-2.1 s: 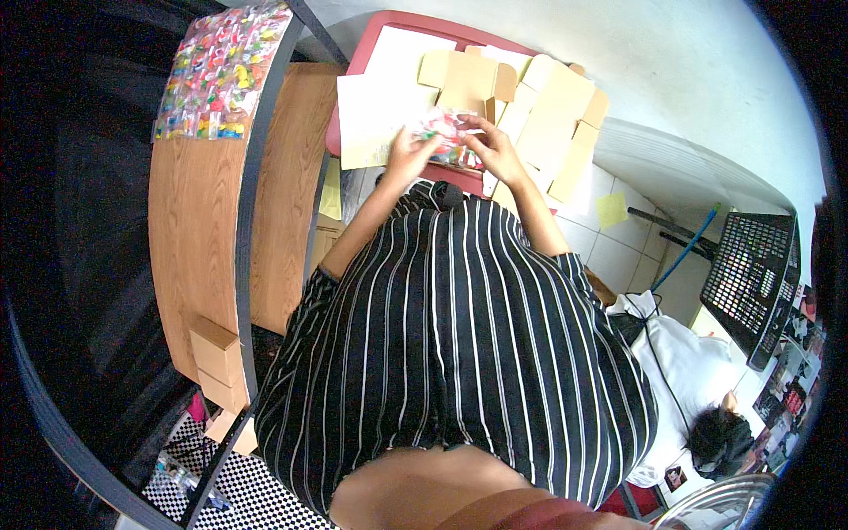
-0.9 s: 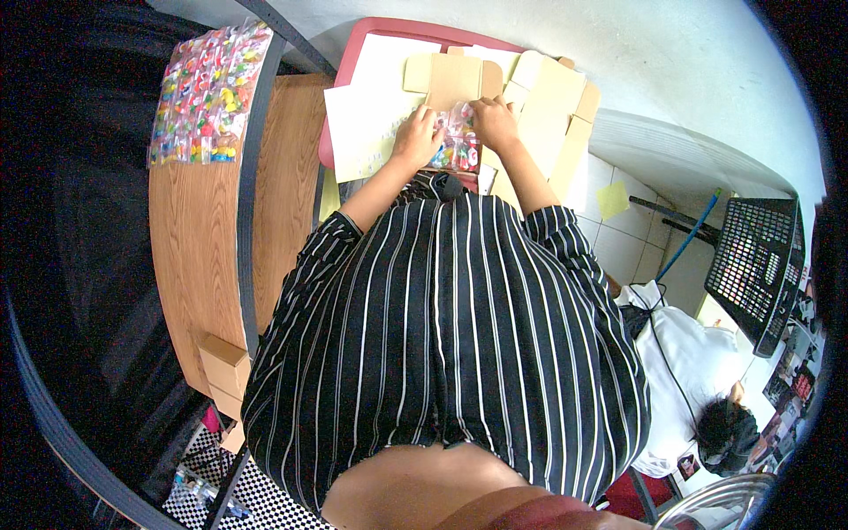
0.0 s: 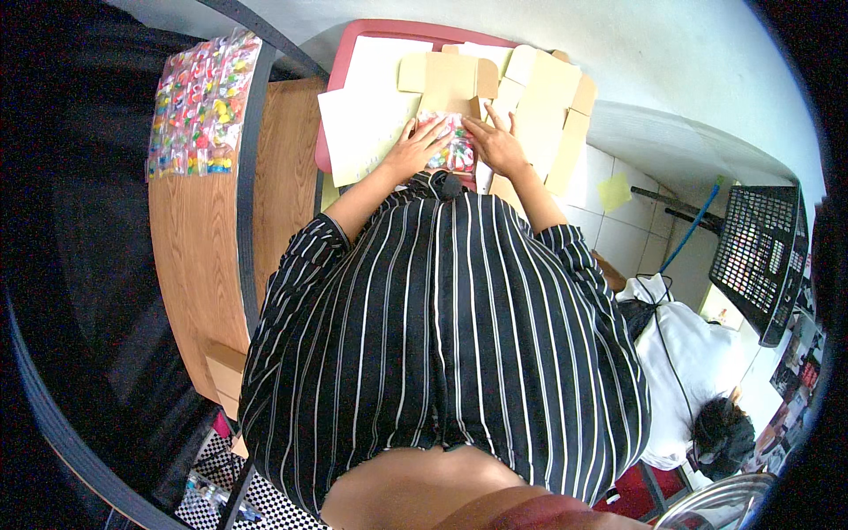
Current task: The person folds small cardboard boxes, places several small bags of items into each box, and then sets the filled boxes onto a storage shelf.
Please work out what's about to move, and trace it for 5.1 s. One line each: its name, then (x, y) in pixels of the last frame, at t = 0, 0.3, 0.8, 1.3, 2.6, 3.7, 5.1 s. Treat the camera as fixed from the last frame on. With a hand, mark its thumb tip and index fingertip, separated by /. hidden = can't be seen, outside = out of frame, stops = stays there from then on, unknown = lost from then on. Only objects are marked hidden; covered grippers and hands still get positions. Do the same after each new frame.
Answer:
small brown cardboard box: (448, 123) (447, 123) (447, 122) (451, 121) (450, 147) (448, 145) (384, 262)
left hand: (443, 169)/(454, 131) (444, 162)/(452, 129) (423, 103)/(428, 104) (435, 114)/(435, 114) (425, 137)/(421, 107) (425, 162)/(421, 125) (410, 292)/(348, 274)
right hand: (470, 139)/(464, 119) (473, 136)/(476, 111) (473, 115)/(475, 115) (475, 121)/(475, 119) (475, 146)/(483, 127) (465, 169)/(482, 138) (405, 277)/(382, 232)

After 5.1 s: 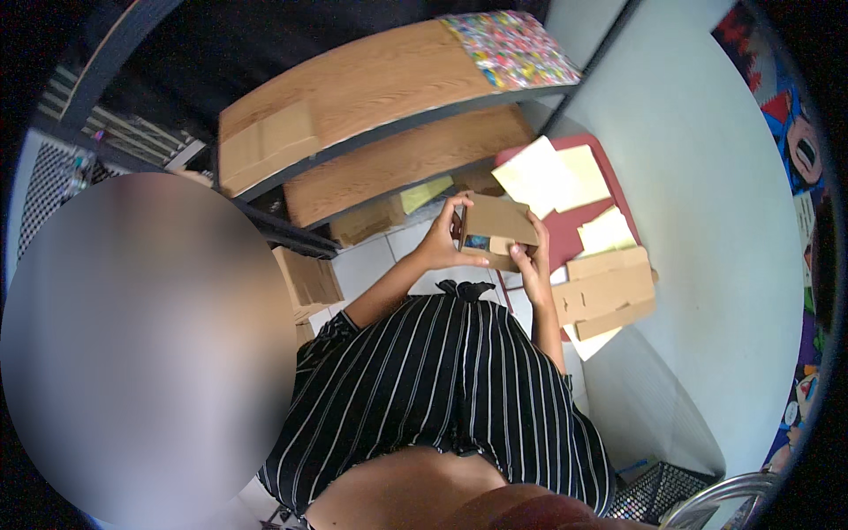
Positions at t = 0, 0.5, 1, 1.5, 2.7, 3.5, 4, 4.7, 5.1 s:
small brown cardboard box: (497, 231) (315, 252) (252, 247) (236, 238) (249, 238) (256, 234) (278, 218) (300, 185) (303, 186)
left hand: (483, 264)/(470, 207) (308, 291)/(251, 249) (235, 293)/(204, 258) (222, 295)/(190, 254) (201, 284)/(203, 247) (211, 275)/(212, 241) (239, 263)/(232, 226) (272, 228)/(263, 212) (281, 226)/(258, 209)
right hand: (510, 247)/(530, 214) (316, 269)/(318, 237) (235, 273)/(230, 238) (216, 281)/(209, 247) (221, 281)/(221, 247) (231, 268)/(231, 241) (257, 242)/(261, 215) (287, 215)/(314, 172) (297, 206)/(317, 165)

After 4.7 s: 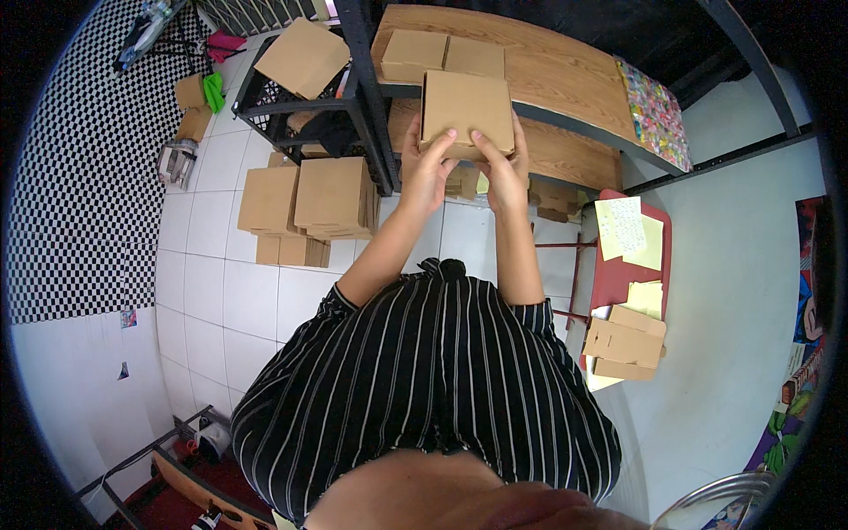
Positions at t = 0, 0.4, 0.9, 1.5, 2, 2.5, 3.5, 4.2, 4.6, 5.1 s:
small brown cardboard box: (466, 114) (469, 116) (479, 119) (517, 62) (411, 40) (412, 36) (421, 42) stops
left hand: (452, 135)/(423, 115) (454, 138)/(420, 109) (463, 125)/(430, 95) (459, 112)/(441, 97) (369, 145)/(350, 140) (350, 201)/(338, 196) (248, 448)/(256, 463) (620, 354)/(612, 348) (577, 278)/(572, 281) (608, 274)/(605, 268)
right hand: (474, 133)/(503, 114) (488, 132)/(511, 110) (503, 130)/(522, 109) (544, 63)/(555, 58) (426, 34)/(450, 19) (416, 55)/(420, 28) (486, 285)/(501, 265) (552, 361)/(562, 361) (591, 364)/(588, 381) (593, 368)/(591, 379)

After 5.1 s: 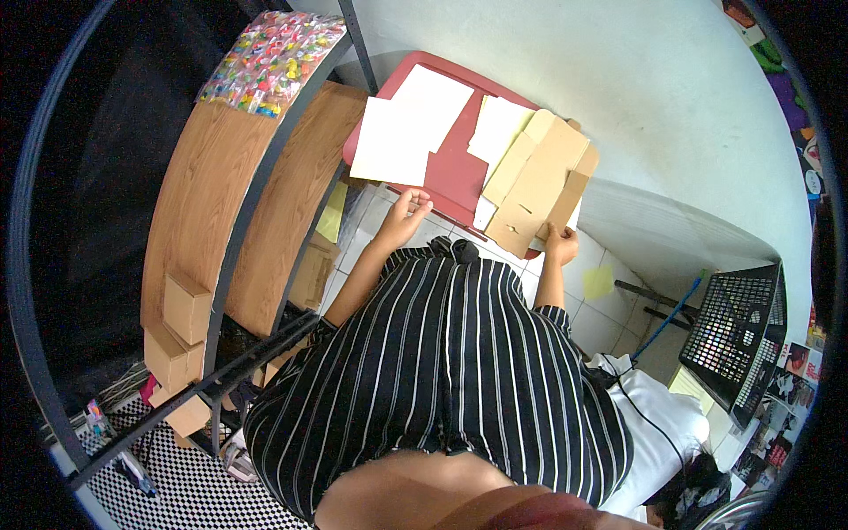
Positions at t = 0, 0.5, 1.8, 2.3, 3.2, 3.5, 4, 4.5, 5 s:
foldable brown cardboard box blank: (539, 183) (500, 152) (534, 180) (540, 199) (529, 195) (530, 194) (536, 181) (523, 190) (486, 163)
left hand: (431, 204)/(425, 197) (411, 199)/(407, 191) (456, 187)/(453, 176) (456, 194)/(461, 182) (471, 213)/(473, 199) (463, 199)/(472, 196) (478, 217)/(478, 190) (475, 236)/(472, 196) (473, 221)/(450, 183)
right hand: (550, 225)/(563, 230) (553, 230)/(569, 232) (542, 226)/(547, 212) (549, 243)/(546, 226) (514, 247)/(513, 228) (496, 248)/(507, 234) (512, 232)/(531, 217) (499, 234)/(504, 223) (503, 209)/(498, 209)

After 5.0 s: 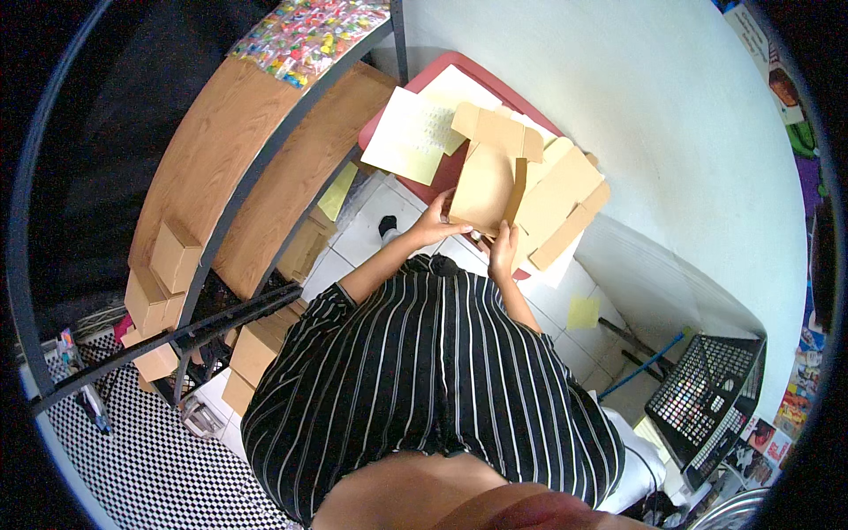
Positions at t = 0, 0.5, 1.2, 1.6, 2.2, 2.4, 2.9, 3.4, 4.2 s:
foldable brown cardboard box blank: (486, 180) (478, 176) (480, 171) (471, 167) (473, 167) (469, 163) (492, 162) (483, 157) (479, 145)
small clear bag of colorful items: hidden (366, 8) (366, 8) (361, 6) (363, 6) outside (380, 49) (465, 157) (453, 176)
left hand: (470, 229)/(455, 187) (448, 177)/(437, 150) (382, 11)/(375, 4) (374, 9)/outside (376, 10)/outside outside (361, 50)/(350, 42) (466, 152)/(464, 136) (427, 166)/(424, 157)
right hand: (502, 223)/(498, 222) (490, 215)/(500, 210) (490, 215)/(505, 210) (486, 214)/(497, 207) (485, 213)/(495, 204) (484, 208)/(494, 199) (497, 206)/(512, 194) (487, 199)/(504, 188) (459, 180)/(469, 164)

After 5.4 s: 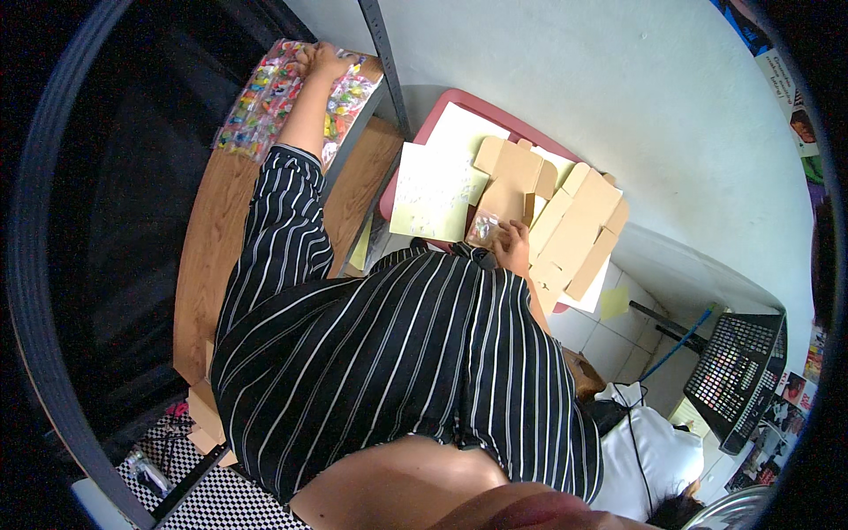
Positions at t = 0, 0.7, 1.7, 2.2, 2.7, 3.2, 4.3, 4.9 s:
foldable brown cardboard box blank: (505, 203) (505, 203) (505, 203) (505, 203) (505, 203) (486, 197) (478, 194) (489, 205)
small clear bag of colorful items: (344, 61) (328, 50) (486, 220) (477, 221) stops
small clear bag of red and pink items: hidden hidden hidden hidden (301, 64) (293, 63) (289, 49) (443, 203)
left hand: (355, 60)/(326, 44) (312, 37)/(306, 33) (470, 217)/(472, 202) (470, 256)/(474, 235) (474, 242)/(477, 230) (298, 60)/(283, 52) (298, 48)/(267, 32) (442, 204)/(438, 181)
right hand: (499, 238)/(503, 225) (494, 232)/(499, 218) (495, 211)/(503, 194) (479, 230)/(490, 203) (481, 228)/(488, 215) (486, 242)/(491, 222) (484, 230)/(487, 212) (515, 229)/(519, 217)

